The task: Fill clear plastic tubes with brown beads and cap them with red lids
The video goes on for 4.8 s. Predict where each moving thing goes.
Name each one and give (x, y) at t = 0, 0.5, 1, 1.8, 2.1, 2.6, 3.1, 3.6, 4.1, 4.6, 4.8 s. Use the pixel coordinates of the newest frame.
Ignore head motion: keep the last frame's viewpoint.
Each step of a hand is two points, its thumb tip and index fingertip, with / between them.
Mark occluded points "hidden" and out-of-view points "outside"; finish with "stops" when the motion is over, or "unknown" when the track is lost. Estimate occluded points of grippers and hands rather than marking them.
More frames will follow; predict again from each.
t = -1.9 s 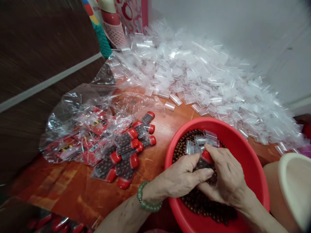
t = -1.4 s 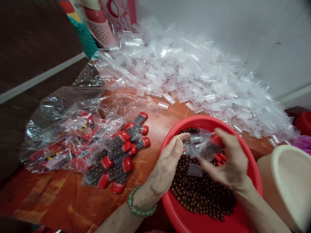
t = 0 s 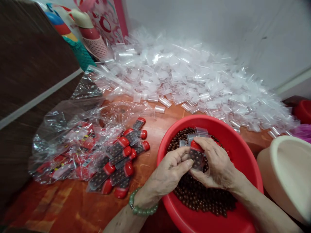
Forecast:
bead-filled clear tube with red lid: (196, 155) (195, 161) (192, 157) (133, 136) (138, 138) (131, 136) stops
clear plastic tube: hidden hidden hidden (191, 151) (191, 151) (191, 151) (193, 149) (194, 149) (188, 161) (181, 165) (181, 166)
left hand: (200, 162)/(205, 154) (201, 161)/(200, 159) (195, 159)/(196, 151) (131, 130)/(130, 128) (131, 131)/(135, 132) (107, 132)/(102, 124) (156, 144)/(161, 138) (168, 145)/(176, 140) (168, 145)/(177, 141) stops
right hand: (191, 163)/(191, 140) (188, 168)/(186, 148) (190, 171)/(187, 144) (202, 162)/(193, 153) (197, 162)/(192, 154) (198, 156)/(193, 151) (198, 141)/(193, 141) (191, 154)/(189, 146) (193, 159)/(185, 163) (182, 173)/(170, 172) (177, 175)/(172, 166)

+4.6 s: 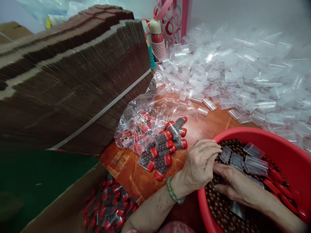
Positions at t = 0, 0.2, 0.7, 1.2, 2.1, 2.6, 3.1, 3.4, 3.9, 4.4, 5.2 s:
clear plastic tube: (218, 176) (219, 177) (235, 171) (246, 172) (238, 167) (243, 173) (244, 172) (237, 168) stops
red lid: hidden hidden hidden hidden hidden hidden hidden hidden (272, 174) (276, 180) (279, 172)
left hand: (216, 154)/(227, 153) (216, 154)/(228, 154) (220, 157)/(231, 148) (256, 186)/(256, 164) (255, 182)/(250, 176) (259, 198)/(255, 177) (261, 193)/(259, 177) (260, 182)/(252, 172) (258, 181)/(254, 176) (254, 181)/(252, 178) (253, 180)/(249, 179)
right hand: (219, 185)/(206, 178) (216, 186)/(210, 174) (237, 187)/(229, 165) (258, 194)/(240, 162) (267, 191)/(262, 168) (258, 185)/(246, 169) (273, 175)/(269, 174) (294, 187)/(273, 174) (270, 185)/(270, 187) (275, 180)/(277, 177) (282, 175)/(285, 166)

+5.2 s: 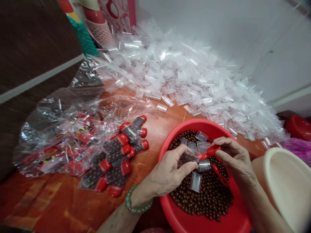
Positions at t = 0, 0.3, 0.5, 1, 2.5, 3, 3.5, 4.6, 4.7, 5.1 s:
clear plastic tube: (190, 156) (190, 157) (190, 158) (185, 154) (189, 162) (191, 163) (190, 159) stops
red lid: (213, 150) (211, 148) (202, 154) (199, 160) (198, 157) (197, 160) (199, 157) (193, 151) stops
left hand: (198, 163)/(197, 162) (199, 165)/(198, 164) (198, 165)/(197, 164) (194, 158)/(194, 154) (195, 166)/(197, 170) (193, 167)/(191, 173) (194, 163)/(195, 168) (193, 161)/(192, 166) stops
right hand: (215, 151)/(216, 144) (212, 150)/(216, 145) (204, 156)/(207, 152) (197, 177)/(197, 156) (200, 161)/(193, 152) (199, 165)/(193, 159) (209, 173)/(201, 144) (185, 168)/(192, 141) (184, 168)/(191, 141) (182, 169)/(190, 141)

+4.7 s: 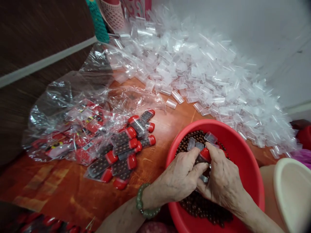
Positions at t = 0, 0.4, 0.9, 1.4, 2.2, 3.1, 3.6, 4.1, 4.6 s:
clear plastic tube: (201, 161) (202, 162) (202, 163) (199, 161) (206, 151) (204, 155) (203, 155) (138, 132) (129, 137)
red lid: (205, 154) (205, 154) (205, 156) (205, 157) (216, 144) (211, 147) (210, 147) (146, 124) (139, 130)
left hand: (206, 165)/(205, 169) (208, 166)/(206, 169) (208, 168)/(205, 171) (208, 169)/(202, 152) (195, 155)/(197, 137) (211, 166)/(215, 155) (217, 168)/(209, 156) (145, 135)/(143, 134) (187, 154)/(189, 145)
right hand: (195, 171)/(206, 143) (194, 171)/(205, 143) (195, 172)/(203, 144) (208, 164)/(201, 150) (216, 148)/(212, 137) (224, 147)/(212, 145) (203, 157)/(202, 155) (201, 157)/(201, 156) (203, 155)/(202, 151)

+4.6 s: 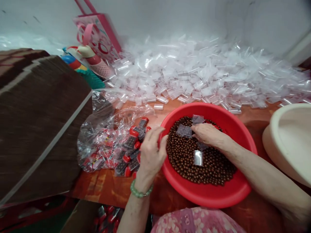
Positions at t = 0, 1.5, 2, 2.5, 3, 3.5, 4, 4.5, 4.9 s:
clear plastic tube: (202, 144) hidden (181, 148) (183, 142) (180, 141) (180, 142) (179, 139) stops
left hand: (164, 135)/(164, 129) (175, 135)/(180, 133) (175, 134)/(181, 133) (185, 150)/(183, 127) (186, 147)/(188, 143) (185, 149)/(186, 144) (184, 149)/(183, 139) (183, 147)/(185, 140) (184, 149)/(185, 144)
right hand: (195, 135)/(194, 133) (183, 163)/(174, 161) (183, 157)/(177, 151) (185, 149)/(177, 146) (183, 143)/(181, 134) (183, 149)/(184, 143) (183, 146)/(189, 136) (182, 143)/(180, 133) (181, 144)/(183, 138)

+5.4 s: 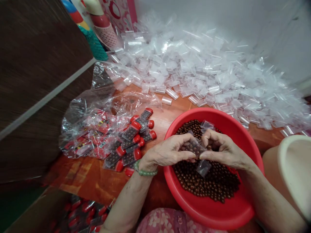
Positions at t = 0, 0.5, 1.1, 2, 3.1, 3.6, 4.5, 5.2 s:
clear plastic tube: (195, 147) (194, 140) (197, 142) (197, 143) (200, 152) (195, 142) (192, 141) (192, 138)
red lid: hidden hidden hidden (219, 154) (210, 145) (213, 138) (197, 133) (195, 130)
left hand: (200, 158)/(199, 152) (199, 147)/(198, 143) (201, 149)/(201, 146) (202, 149)/(203, 147) (203, 159)/(208, 154) (202, 147)/(204, 142) (200, 147)/(204, 142) (197, 141)/(198, 141)
right hand: (200, 155)/(208, 149) (201, 142)/(197, 144) (210, 158)/(204, 151) (225, 162)/(222, 157) (211, 147)/(210, 139) (215, 137)/(213, 129) (201, 135)/(203, 134) (187, 151)/(196, 125)

